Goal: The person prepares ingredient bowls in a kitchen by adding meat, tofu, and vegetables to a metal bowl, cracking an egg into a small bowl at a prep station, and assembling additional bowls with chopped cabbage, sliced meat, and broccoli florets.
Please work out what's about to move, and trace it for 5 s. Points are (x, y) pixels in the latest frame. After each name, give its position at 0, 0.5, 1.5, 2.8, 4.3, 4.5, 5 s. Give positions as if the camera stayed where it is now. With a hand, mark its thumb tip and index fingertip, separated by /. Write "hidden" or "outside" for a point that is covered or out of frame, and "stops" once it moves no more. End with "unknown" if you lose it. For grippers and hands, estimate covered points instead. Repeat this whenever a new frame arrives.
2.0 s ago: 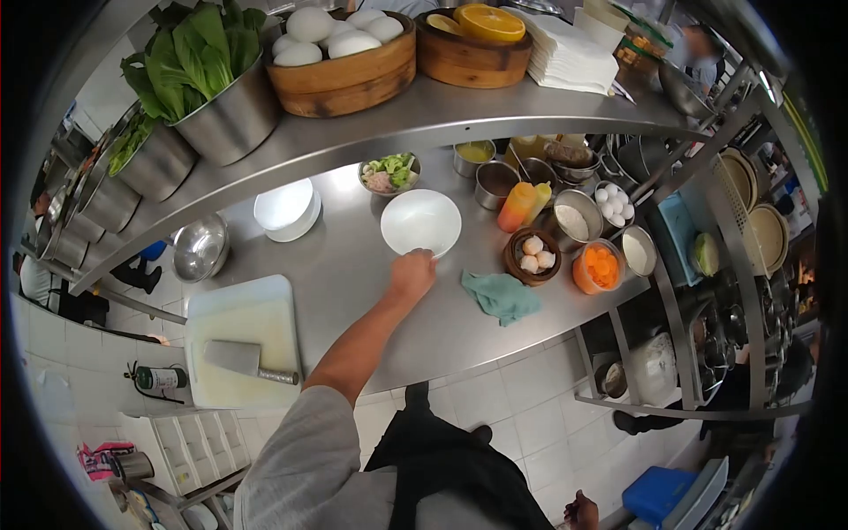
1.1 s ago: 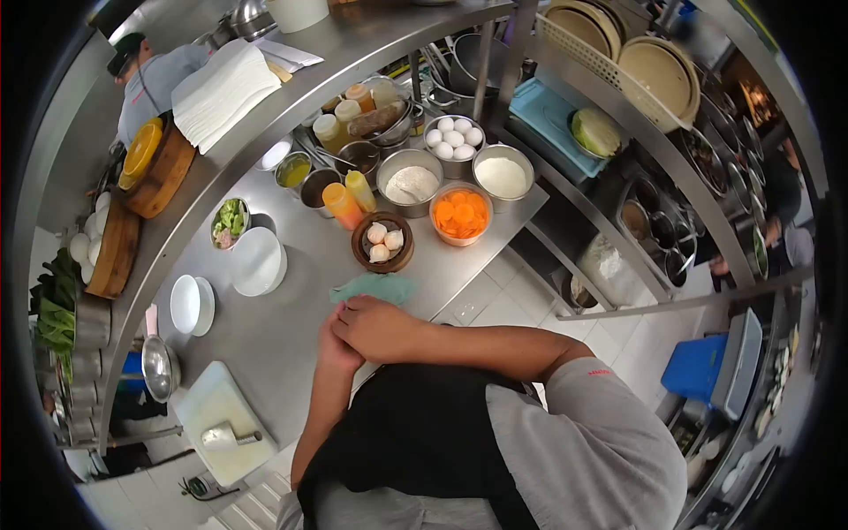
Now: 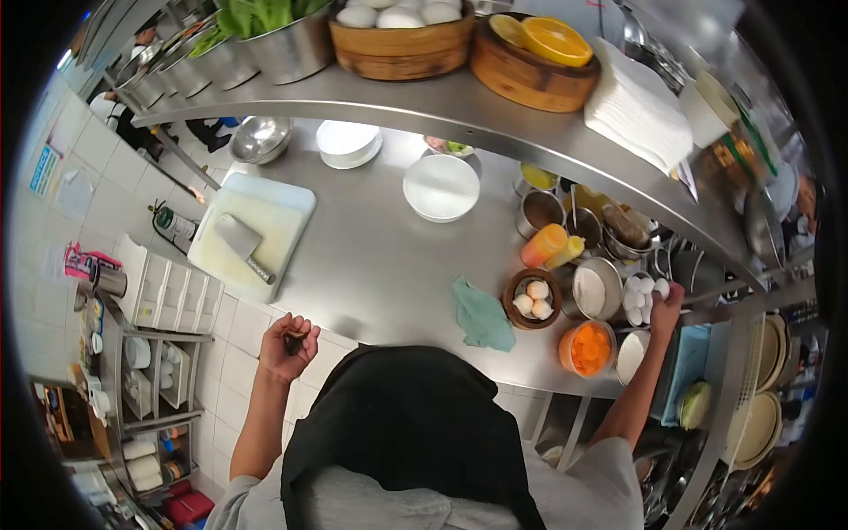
white egg: (661, 288) (476, 209) hidden (466, 303) (109, 262) (121, 233) hidden
dark mushroom pieces: (293, 342) (263, 361) (272, 401) hidden (442, 202) stops
left hand: (289, 314)/(296, 321) (254, 335)/(259, 341) (257, 379)/(261, 383) (402, 179)/(406, 189) (112, 260)/(107, 258) (129, 234)/(119, 232) (194, 327)/(196, 326)
right hand: (657, 293)/(665, 283) (468, 210)/(481, 198) (433, 203)/(440, 186) (491, 300)/(472, 288) (263, 323)/(268, 324) (255, 326)/(263, 324) (428, 332)/(471, 321)

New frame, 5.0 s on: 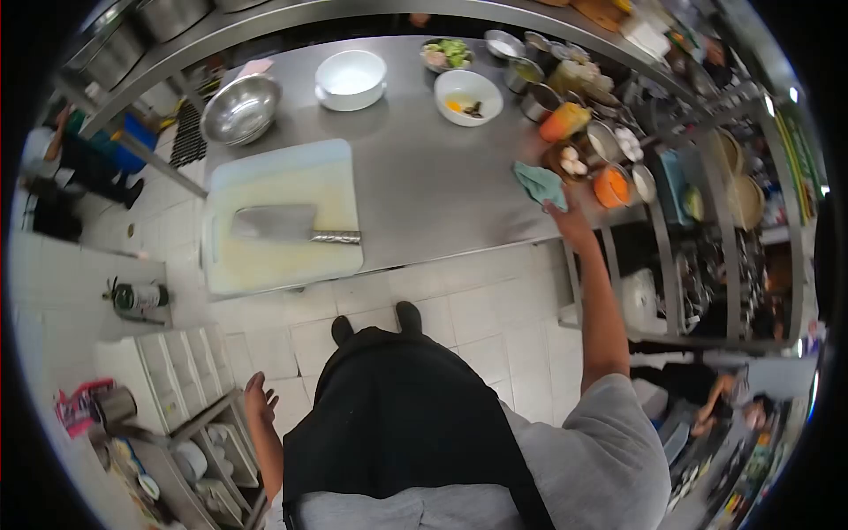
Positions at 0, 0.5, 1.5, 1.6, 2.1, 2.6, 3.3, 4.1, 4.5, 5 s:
teal cloth: (541, 184) (440, 231) (485, 180) (489, 176) (489, 176) (489, 176) (489, 176) (553, 217) (613, 189) (613, 189)
white plate: hidden hidden hidden hidden hidden (204, 473) (275, 371) (449, 186) (475, 176) (482, 175)
left hand: (258, 373)/(254, 373) (338, 316)/(333, 300) (228, 461)/(230, 461) (225, 464)/(226, 465) (214, 468)/(214, 468) (215, 482)/(213, 486) (249, 389)/(246, 368) (417, 190)/(420, 178) (453, 183)/(451, 176) (454, 205)/(446, 213)
right hand: (544, 202)/(561, 184) (444, 206)/(439, 209) (368, 312)/(381, 292) (359, 320)/(378, 299) (379, 320)/(415, 296) (386, 338)/(409, 330) (461, 311)/(466, 296) (543, 220)/(548, 215) (617, 165)/(627, 159) (674, 31)/(670, 27)

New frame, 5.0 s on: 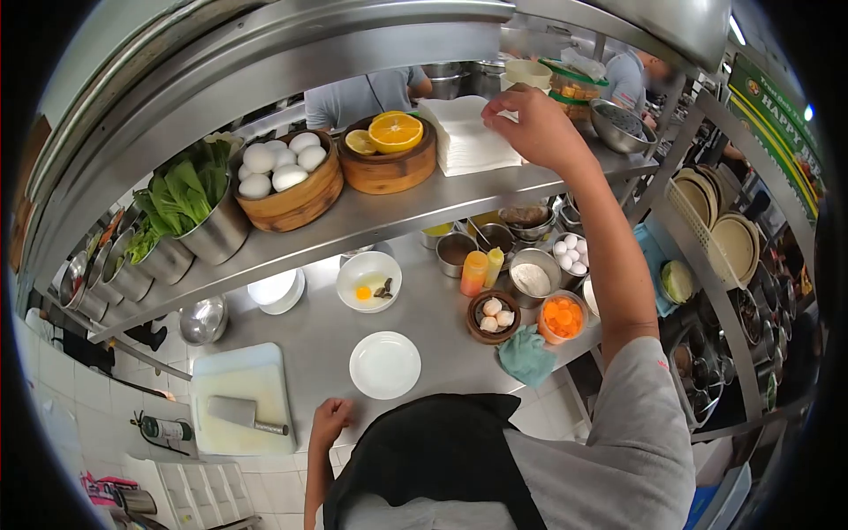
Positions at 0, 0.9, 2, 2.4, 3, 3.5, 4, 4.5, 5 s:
white ceramic bowl: (368, 282) (368, 282) (368, 282) (370, 285) (383, 340) (385, 353) (377, 287) stops
white plate: (386, 364) (386, 364) (384, 366) (383, 365) (387, 382) (391, 391) (388, 343) (386, 305) (386, 305)
white paper napkin: (470, 122) (465, 122) (383, 362) (379, 362) (372, 383) hidden hidden hidden hidden
left hand: (348, 403)/(348, 408) (330, 423)/(332, 425) (376, 393)/(366, 374) (373, 391)/(362, 373) (371, 400)/(355, 381) (370, 403)/(352, 385) (374, 381)/(385, 386) (382, 325)/(376, 325) (320, 344)/(342, 324)
right hand: (495, 122)/(494, 117) (478, 123)/(476, 119) (393, 302)/(399, 304) (388, 295)/(389, 302) (410, 341)/(411, 346) (411, 358)/(412, 359) (437, 365)/(442, 370) (479, 368)/(481, 374) (482, 371)/(480, 382)

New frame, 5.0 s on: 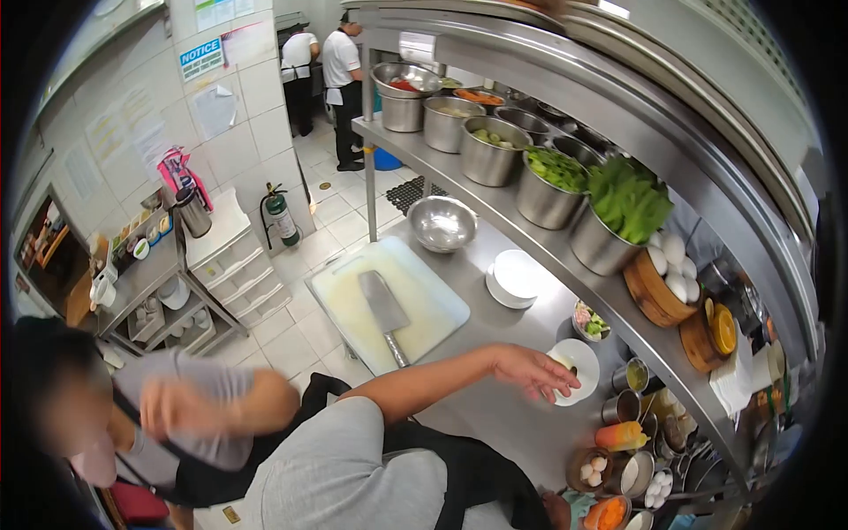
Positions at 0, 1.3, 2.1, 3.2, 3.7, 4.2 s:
left hand: (561, 385)/(576, 387) (347, 69)/(374, 52) (345, 66)/(371, 51) outside (519, 521)/(547, 517) (521, 510)/(550, 510)
right hand: (557, 493)/(543, 497) (515, 452)/(513, 456) (510, 446)/(509, 447) outside outside (564, 523)/(560, 524)

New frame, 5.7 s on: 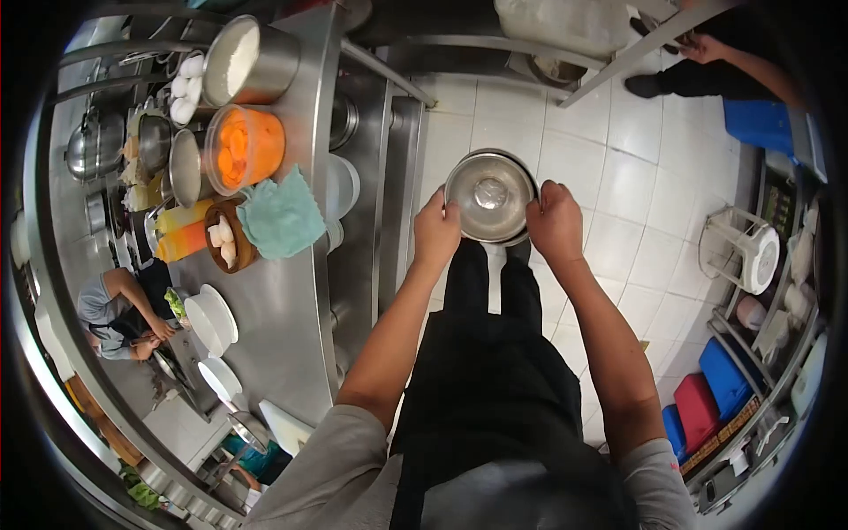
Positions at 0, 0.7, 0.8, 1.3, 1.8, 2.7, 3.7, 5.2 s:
steel mixing bowl: (489, 197) (386, 226) (388, 228) (402, 238) (388, 197) (411, 154) (537, 223) hidden
nested steel mixing bowls: (501, 192) (429, 141) (415, 136) hidden hidden hidden (419, 148) (738, 105)
left hand: (453, 202)/(447, 188) (372, 247)/(372, 243) (375, 249)/(374, 245) (383, 256)/(384, 250) (373, 222)/(372, 217) (341, 175)/(385, 161) (393, 169)/(380, 138) (725, 87)/(721, 84)
right hand: (538, 202)/(544, 202) (466, 137)/(467, 133) (449, 130)/(451, 125) (334, 103)/(338, 97) (348, 86)/(356, 77) (463, 139)/(472, 131) (582, 224)/(579, 238) (801, 154)/(793, 157)

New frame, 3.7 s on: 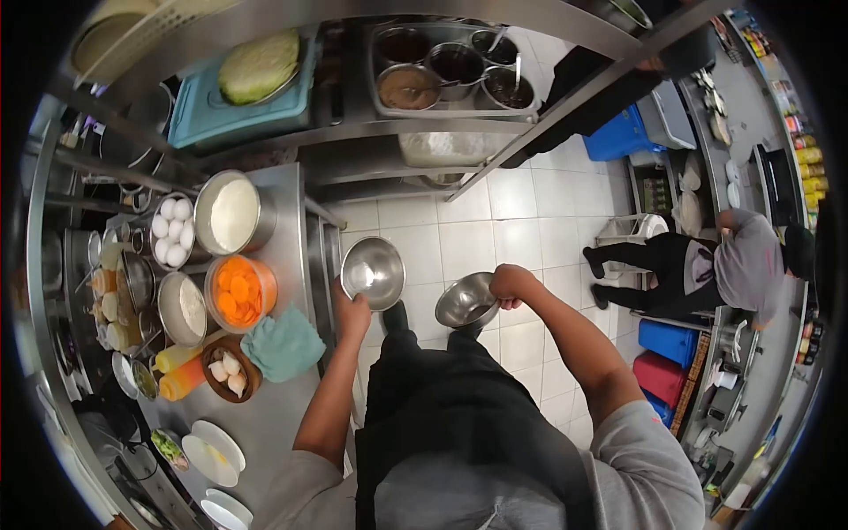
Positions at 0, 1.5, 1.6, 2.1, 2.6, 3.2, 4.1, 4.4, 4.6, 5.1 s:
steel mixing bowl: (468, 301) (655, 100) (655, 100) (655, 100) (655, 100) hidden hidden hidden hidden hidden
nested steel mixing bowls: (372, 273) (585, 161) (597, 145) (587, 98) (568, 77) (526, 76) (507, 84) (505, 76) (495, 57) (457, 31)
left hand: (358, 292)/(341, 270) (573, 156)/(570, 153) (584, 139)/(582, 137) (579, 90)/(574, 89) (565, 77)/(558, 76) (517, 77)/(511, 80) (500, 89)/(496, 88) (498, 80)/(494, 82) (488, 61)/(483, 63) (456, 42)/(458, 42)
right hand: (497, 291)/(498, 300) (645, 162)/(640, 166) (647, 168)/(644, 171) (635, 143)/(636, 147) (593, 34)/(589, 35) outside (415, 2)/outside outside outside outside

